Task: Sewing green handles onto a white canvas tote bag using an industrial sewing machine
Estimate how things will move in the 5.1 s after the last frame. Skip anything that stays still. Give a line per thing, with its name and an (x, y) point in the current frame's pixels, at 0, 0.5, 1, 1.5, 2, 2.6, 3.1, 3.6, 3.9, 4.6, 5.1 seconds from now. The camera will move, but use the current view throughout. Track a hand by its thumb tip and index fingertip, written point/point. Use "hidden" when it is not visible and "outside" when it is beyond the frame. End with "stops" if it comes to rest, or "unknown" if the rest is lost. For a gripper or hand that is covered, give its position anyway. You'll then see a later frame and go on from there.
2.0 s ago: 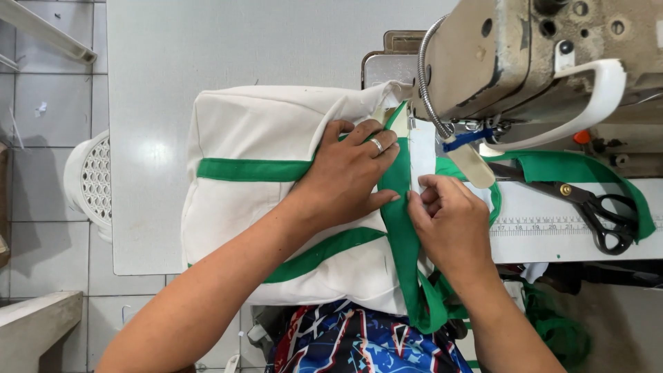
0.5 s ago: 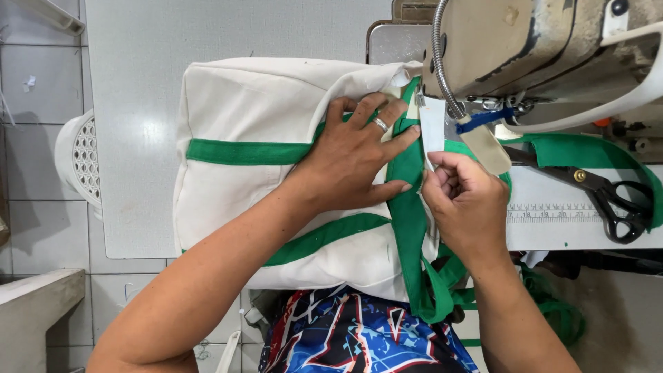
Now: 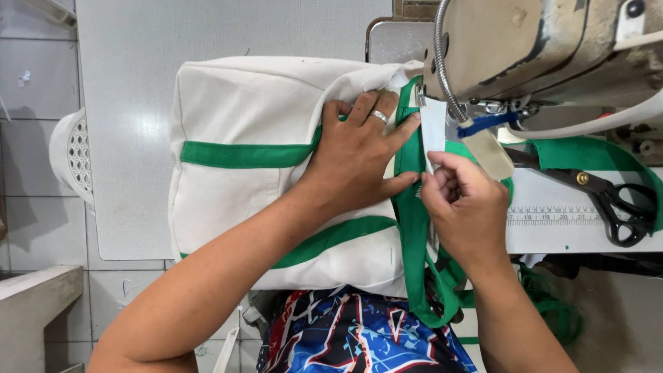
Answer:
left hand: (410, 176)/(414, 122) (413, 179)/(406, 116) (417, 179)/(410, 118) (419, 179)/(412, 116) (414, 174)/(418, 131) (416, 178)/(420, 128) (411, 170)/(418, 120) (412, 175)/(418, 123) (408, 203)/(407, 159) (400, 255)/(399, 222) (393, 233)/(401, 232)
right hand: (429, 175)/(429, 156) (440, 166)/(442, 152) (426, 173)/(419, 158) (428, 177)/(417, 159) (428, 183)/(418, 156) (512, 172)/(518, 177) unknown

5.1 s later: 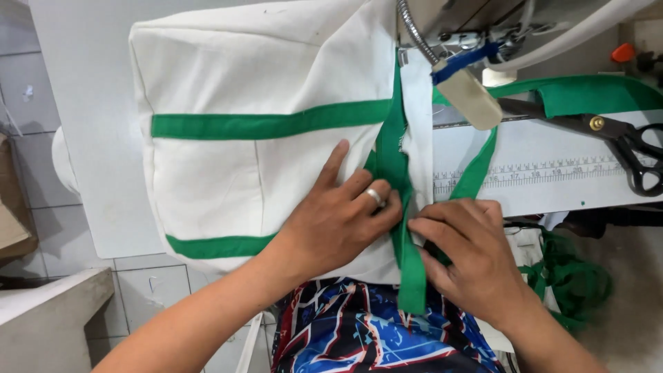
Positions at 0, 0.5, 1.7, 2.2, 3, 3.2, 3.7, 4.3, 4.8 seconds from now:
white canvas tote bag with green handles: (280, 147) (276, 151) (269, 155) (274, 151) (278, 149) stops
left hand: (380, 198)/(389, 197) (356, 223)/(367, 222) (367, 223)/(370, 224) (380, 232)/(384, 229) (396, 181)/(382, 157) (394, 186)/(389, 153) (401, 184)/(393, 152) (405, 164)/(408, 122) (411, 170)/(397, 121)
right hand: (413, 239)/(414, 224) (406, 232)/(398, 214) (421, 207)/(419, 203) (418, 209)/(409, 189) (418, 214)/(400, 189) (419, 219)/(413, 184) (418, 216)/(406, 188) (417, 220)/(403, 187) (433, 162)/(425, 149)

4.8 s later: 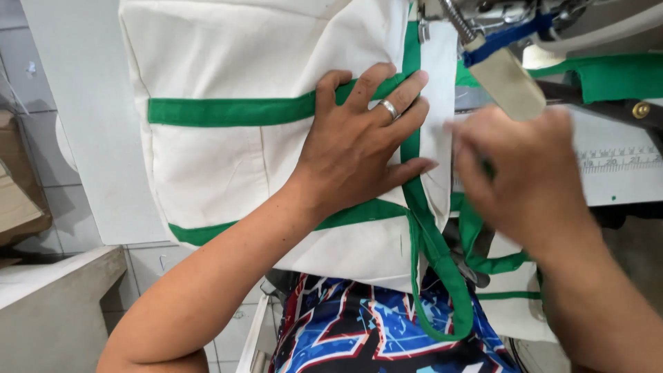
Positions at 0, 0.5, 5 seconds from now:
white canvas tote bag with green handles: (288, 135) (289, 131) (287, 116)
left hand: (431, 161)/(419, 107) (431, 158)/(426, 94) (433, 115)/(406, 70)
right hand: (456, 152)/(447, 138) (456, 80)/(433, 75) unknown

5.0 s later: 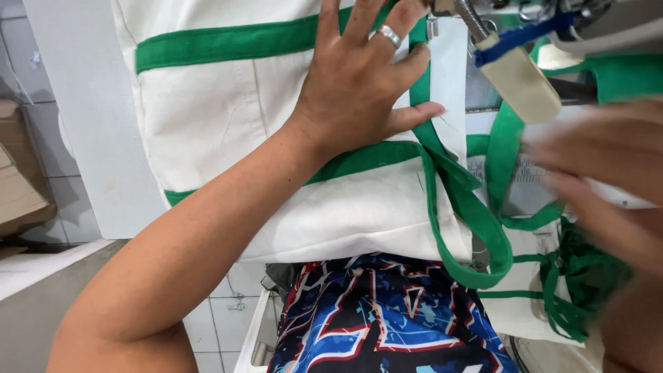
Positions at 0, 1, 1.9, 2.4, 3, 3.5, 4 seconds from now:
white canvas tote bag with green handles: (290, 104) (289, 86) (297, 103) (294, 115) (282, 114) (284, 117) (283, 121)
left hand: (440, 104)/(414, 56) (442, 77)/(418, 37) (412, 206)/(402, 165) (394, 248)/(378, 226) (398, 188)/(416, 163) (392, 167)/(389, 176) (392, 172)/(379, 181)

